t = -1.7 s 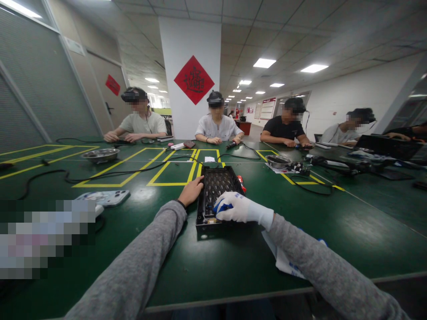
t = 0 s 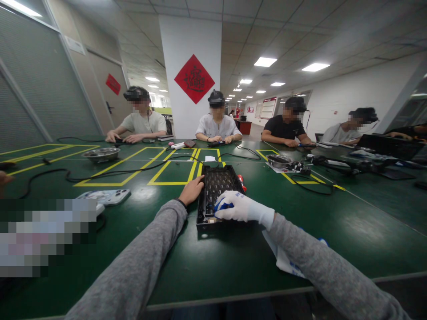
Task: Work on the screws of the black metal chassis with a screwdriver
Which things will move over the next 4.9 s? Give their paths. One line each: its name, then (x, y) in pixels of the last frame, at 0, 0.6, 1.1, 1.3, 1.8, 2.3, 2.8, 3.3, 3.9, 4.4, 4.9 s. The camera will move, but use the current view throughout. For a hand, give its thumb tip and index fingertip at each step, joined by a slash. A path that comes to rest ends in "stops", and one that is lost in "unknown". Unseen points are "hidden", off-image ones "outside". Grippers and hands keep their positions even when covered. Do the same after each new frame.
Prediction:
left hand: (202, 184)/(205, 176) (202, 183)/(205, 175) (211, 191)/(211, 190) (210, 191)/(212, 191) (212, 191)/(211, 191) (213, 186)/(212, 188) (217, 182)/(218, 184) (219, 185)/(220, 188) stops
right hand: (218, 215)/(220, 217) (231, 182)/(222, 175) (232, 183)/(232, 173) (226, 190)/(229, 174) (218, 188)/(223, 188) (221, 184)/(225, 187) (226, 181)/(224, 179) (224, 185)/(224, 185) (226, 184)/(226, 187) (224, 186)/(226, 187) (225, 183)/(224, 183)

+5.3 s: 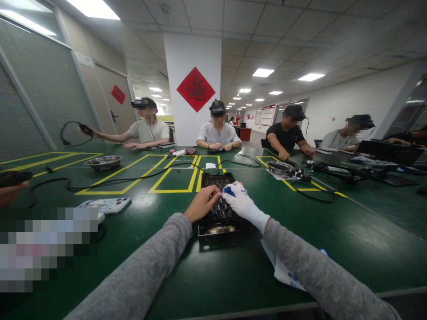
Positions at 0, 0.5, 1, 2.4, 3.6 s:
left hand: (219, 193)/(218, 196) (202, 195)/(203, 185) stops
right hand: (225, 194)/(225, 194) (220, 202)/(222, 204) (221, 208)/(223, 210) (214, 224)/(212, 224) (239, 178)/(238, 179)

